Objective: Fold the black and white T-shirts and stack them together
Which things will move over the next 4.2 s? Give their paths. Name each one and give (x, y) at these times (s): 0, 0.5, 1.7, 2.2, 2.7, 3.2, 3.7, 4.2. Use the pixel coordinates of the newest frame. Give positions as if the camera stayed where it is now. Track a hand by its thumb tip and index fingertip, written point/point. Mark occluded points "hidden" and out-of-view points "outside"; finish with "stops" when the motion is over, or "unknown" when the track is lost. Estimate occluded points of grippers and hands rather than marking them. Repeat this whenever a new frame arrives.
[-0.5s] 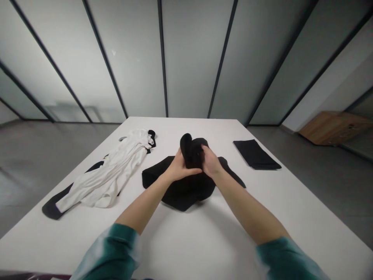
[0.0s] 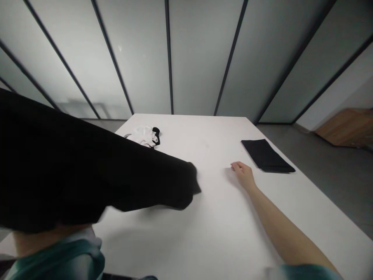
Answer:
black Nike T-shirt: (267, 156) (267, 156) (240, 152) (188, 153) (210, 174) (196, 166) (199, 164) (196, 161)
right hand: (233, 162)/(230, 165) (229, 167)/(227, 169) (233, 160)/(233, 159) (202, 167)/(200, 167) (210, 156)/(208, 154) (218, 156)/(216, 153) (202, 167)/(203, 163) (236, 156)/(234, 154)

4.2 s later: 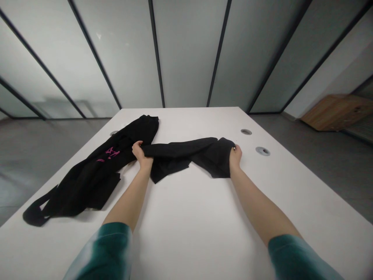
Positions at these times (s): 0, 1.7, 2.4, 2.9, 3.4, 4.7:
black Nike T-shirt: (189, 154) (185, 151) (144, 158) (123, 162) (122, 159) (108, 158)
left hand: (147, 149)/(143, 142) (190, 148)/(188, 143) unknown
right hand: (231, 145)/(229, 144) (201, 133)/(191, 139) (225, 154)/(223, 158) (224, 155)/(221, 158) (223, 155)/(221, 158) (214, 156)/(212, 150)

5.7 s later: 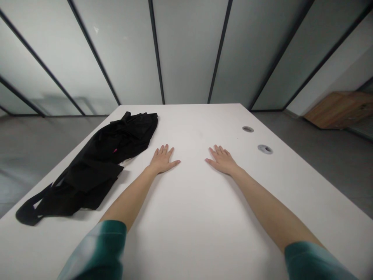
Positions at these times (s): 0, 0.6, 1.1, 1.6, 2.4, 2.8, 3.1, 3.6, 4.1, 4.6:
black Nike T-shirt: (105, 156) (105, 156) (105, 156) (105, 156) (105, 156) (105, 156) (105, 156) (105, 156) (105, 156) (107, 146)

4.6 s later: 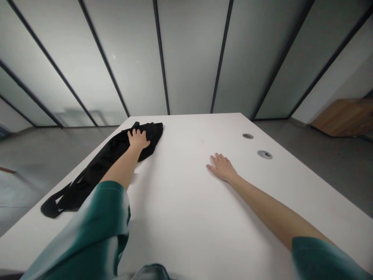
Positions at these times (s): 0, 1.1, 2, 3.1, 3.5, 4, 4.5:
black Nike T-shirt: (118, 151) (203, 161) (198, 160) (198, 153) (197, 149) (198, 156) (197, 159)
left hand: (148, 140)/(144, 134) (177, 165)/(177, 157) (174, 159)/(178, 154) (173, 164)/(178, 163) (170, 159)/(171, 156) (165, 146)/(166, 152) (177, 161)/(176, 153)

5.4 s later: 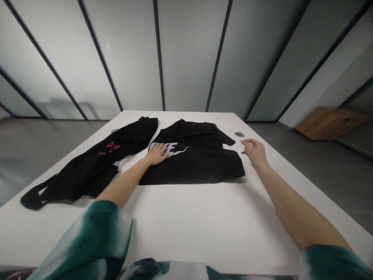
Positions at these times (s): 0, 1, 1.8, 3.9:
black Nike T-shirt: (191, 153) (194, 165) (194, 174) hidden
left hand: (168, 155)/(167, 148) (174, 153)/(167, 149) (167, 144)/(164, 143) unknown
right hand: (239, 142)/(238, 143) (213, 155)/(218, 153) (232, 132)/(231, 134) (209, 157)/(209, 149)

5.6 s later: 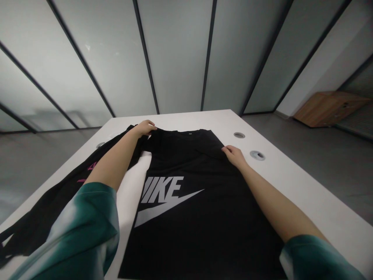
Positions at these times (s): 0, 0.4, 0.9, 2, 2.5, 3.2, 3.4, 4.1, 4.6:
black Nike T-shirt: (195, 189) (196, 190) (195, 189) (194, 184) (191, 173) (191, 170) (191, 170) (189, 172) (183, 155)
left hand: (158, 130)/(155, 127) (174, 133)/(175, 130) (169, 154)/(167, 147) (176, 163)/(171, 152) (172, 160)/(167, 151) (154, 171)/(145, 174) (153, 174)/(147, 175) (143, 206)/(149, 202) (103, 129)/(132, 136)
right hand: (223, 148)/(221, 151) (222, 149)/(220, 151) (210, 157)/(212, 149) (207, 158)/(208, 151) (203, 158)/(206, 149) (235, 164)/(238, 167) (231, 166)/(238, 172) (247, 197)/(246, 200) (260, 117)/(252, 123)

